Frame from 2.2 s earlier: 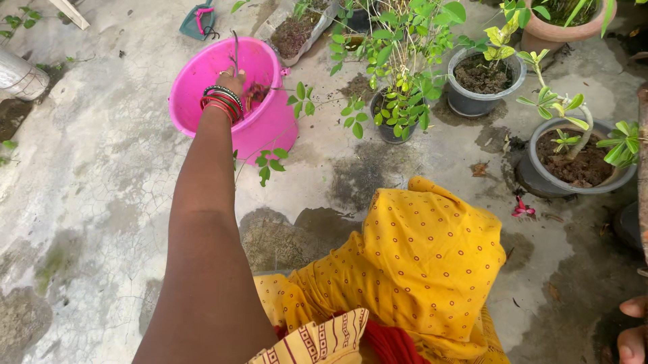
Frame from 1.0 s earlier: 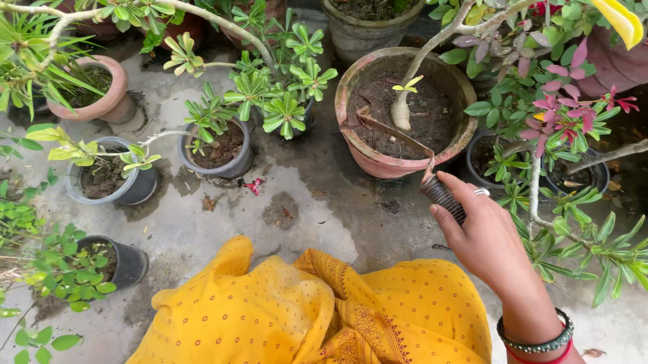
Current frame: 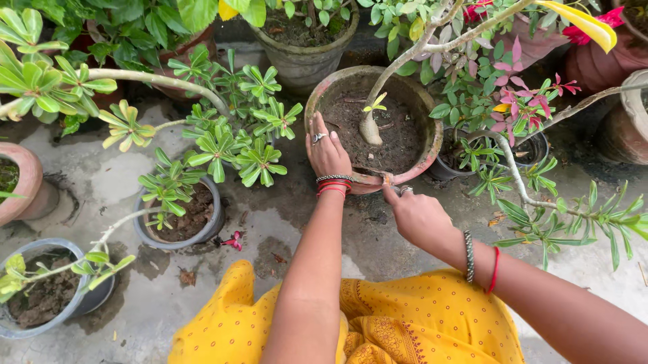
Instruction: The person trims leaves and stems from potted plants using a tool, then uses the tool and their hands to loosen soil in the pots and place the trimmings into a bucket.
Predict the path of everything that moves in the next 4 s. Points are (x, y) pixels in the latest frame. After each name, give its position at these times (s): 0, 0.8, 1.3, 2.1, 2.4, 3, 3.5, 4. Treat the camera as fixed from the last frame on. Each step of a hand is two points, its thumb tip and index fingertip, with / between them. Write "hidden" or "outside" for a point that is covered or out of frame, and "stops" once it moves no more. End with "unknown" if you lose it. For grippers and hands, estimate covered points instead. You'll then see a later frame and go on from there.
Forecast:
rusty hand trowel with ribbed dark handle: (381, 176) (393, 177) (361, 179) (358, 175) (415, 155) (413, 186) (431, 151) (417, 168)
left hand: (332, 132)/(316, 112) (335, 135)/(318, 116) (328, 139)/(319, 115) (330, 130)/(326, 111) (330, 124)/(327, 108) (335, 127)/(326, 113) (325, 131)/(325, 115) (352, 155)/(340, 147)
right hand: (403, 212)/(390, 185) (398, 201)/(399, 186) (356, 190)/(363, 177) (357, 198)/(362, 180) (428, 170)/(423, 160) (423, 223)/(420, 199) (456, 180)/(444, 158) (433, 189)/(429, 184)

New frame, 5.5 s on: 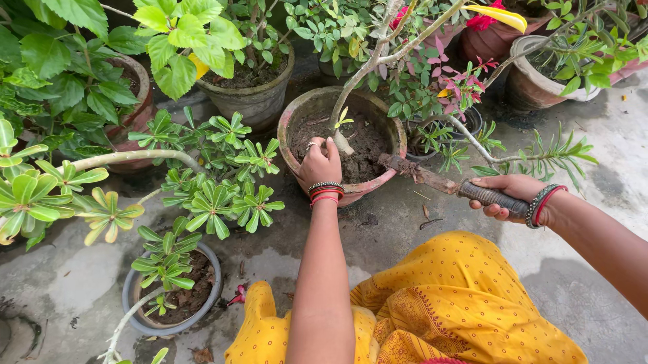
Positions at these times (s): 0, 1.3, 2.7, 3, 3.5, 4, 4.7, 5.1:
rusty hand trowel with ribbed dark handle: (448, 186) (398, 135) (391, 126) (367, 116) (357, 124) (377, 102) (394, 128) (371, 102)
left hand: (328, 140)/(325, 145) (308, 150)/(308, 139) (314, 151)/(305, 137) (309, 150)/(298, 135) (312, 150)/(296, 134) stops
right hand: (476, 177)/(467, 188) (412, 150)/(416, 134) (397, 140)/(396, 126) (381, 132)/(368, 117) (378, 142)/(356, 132) (400, 116)/(376, 106) (417, 162)/(413, 151) (393, 122)/(391, 116)

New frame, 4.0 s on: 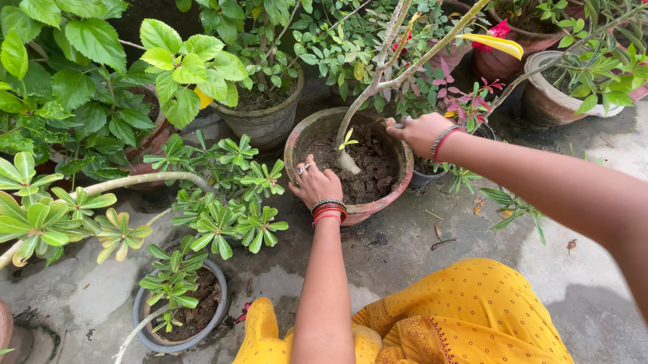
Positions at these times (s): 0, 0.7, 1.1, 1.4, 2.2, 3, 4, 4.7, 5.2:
rusty hand trowel with ribbed dark handle: (389, 123) (406, 150) (383, 123) (390, 133) (413, 167) (427, 178) (333, 173) (331, 182) (350, 183)
small dry brown leaf stalk: hidden hidden hidden hidden hidden hidden (302, 128) (272, 114) (281, 109)
left hand: (323, 171)/(308, 157) (326, 174)/(312, 157) (328, 172)/(312, 155) (327, 173)/(311, 156) (325, 161)/(315, 149) (325, 138)/(325, 140) (293, 138)/(304, 127) (287, 120)/(301, 122) (283, 121)/(295, 131)
right hand: (413, 137)/(388, 128) (431, 184)/(427, 173) (406, 143)/(404, 137) (426, 152)/(411, 143) (445, 193)/(428, 173) (459, 216)/(442, 187) (344, 194)/(338, 179) (330, 192)/(333, 176) (367, 208)/(356, 190)

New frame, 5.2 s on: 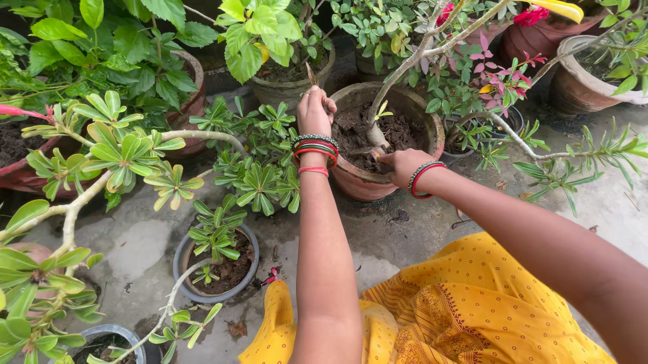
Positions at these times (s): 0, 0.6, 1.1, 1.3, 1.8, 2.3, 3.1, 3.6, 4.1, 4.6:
rusty hand trowel with ribbed dark handle: (375, 153) (369, 153) (398, 152) (389, 171) (400, 161) (408, 166) (420, 137) (427, 170) (424, 163) (421, 156)
small dry brown leaf stalk: (312, 75) (329, 83) (323, 87) (330, 91) (324, 91) (337, 112) (337, 128) (341, 128) stops
left hand: (314, 86)/(325, 97) (331, 94)/(341, 105) (325, 97)/(335, 112) (333, 102)/(341, 116) (327, 101)/(335, 114) (340, 123)/(347, 135) (341, 136)/(338, 136) (345, 137)/(343, 136) (347, 135)/(347, 140) (348, 137)/(348, 144)
right hand: (390, 177)/(379, 160) (386, 171)/(374, 157) (411, 160)/(398, 153) (397, 183)/(388, 170) (415, 175)/(405, 165) (421, 176)/(410, 171) (434, 135)/(426, 135) (447, 187)/(435, 177) (439, 176)/(429, 167) (445, 177)/(442, 171)

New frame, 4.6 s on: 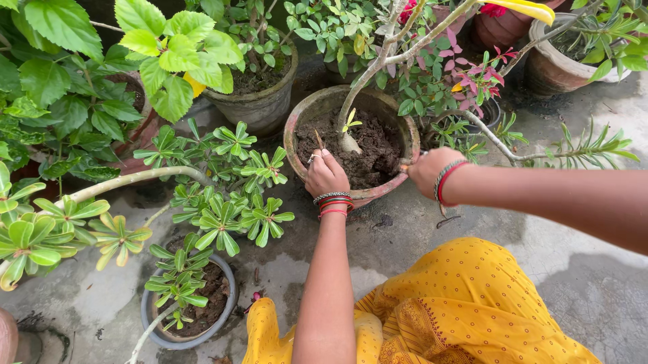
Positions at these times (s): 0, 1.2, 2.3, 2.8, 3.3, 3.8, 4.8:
rusty hand trowel with ribbed dark handle: (403, 163) (418, 136) (381, 97) (443, 157) (281, 92) (273, 95) (260, 100)
small dry brown leaf stalk: (319, 140) (323, 136) (312, 140) (303, 130) (229, 98) (188, 106) (158, 101)
left hand: (324, 150)/(326, 156) (328, 146)/(330, 152) (317, 150)/(317, 148) (309, 136)/(319, 138) (235, 110)/(266, 118) (192, 118)/(217, 131) (168, 115)/(195, 126)
right hand: (430, 183)/(427, 176) (431, 156)/(429, 139) (384, 97)/(399, 95) (464, 152)/(457, 171) (301, 108)/(303, 103) (261, 96)/(262, 94) (255, 118)/(259, 99)

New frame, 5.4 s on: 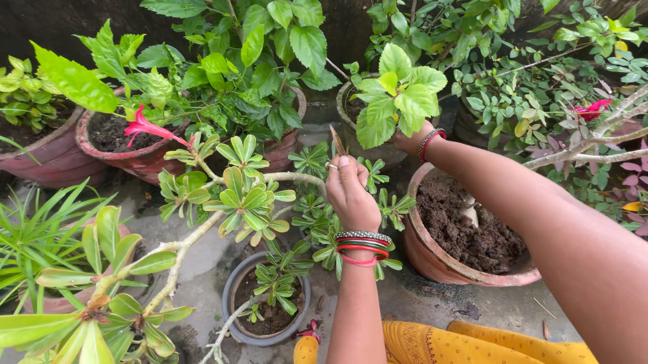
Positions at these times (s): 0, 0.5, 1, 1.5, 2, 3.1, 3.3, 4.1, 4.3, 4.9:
rusty hand trowel with ribbed dark handle: (402, 140) (410, 135) (373, 120) hidden hidden hidden hidden (395, 133) (402, 127) (404, 123)
small dry brown leaf stalk: (337, 142) (348, 139) (344, 135) (338, 133) (359, 137) (353, 136) (360, 138) (373, 148) (371, 144) (431, 162)
left hand: (342, 157)/(358, 173) (349, 155)/(364, 174) (344, 151)/(359, 171) (338, 151)/(354, 167) (360, 153)/(373, 174) (354, 151)/(367, 170) (362, 153)/(372, 172) (373, 156)/(381, 176) (366, 152)/(375, 175) (421, 174)/(427, 200)
right hand: (404, 136)/(396, 127) (405, 125)/(404, 133) (372, 132)/(375, 120) (404, 131)/(399, 114) (404, 151)/(396, 137) (419, 126)/(419, 114) (399, 130)/(403, 125) (389, 144)/(396, 138) (400, 142)/(405, 134) (407, 140)/(408, 141)

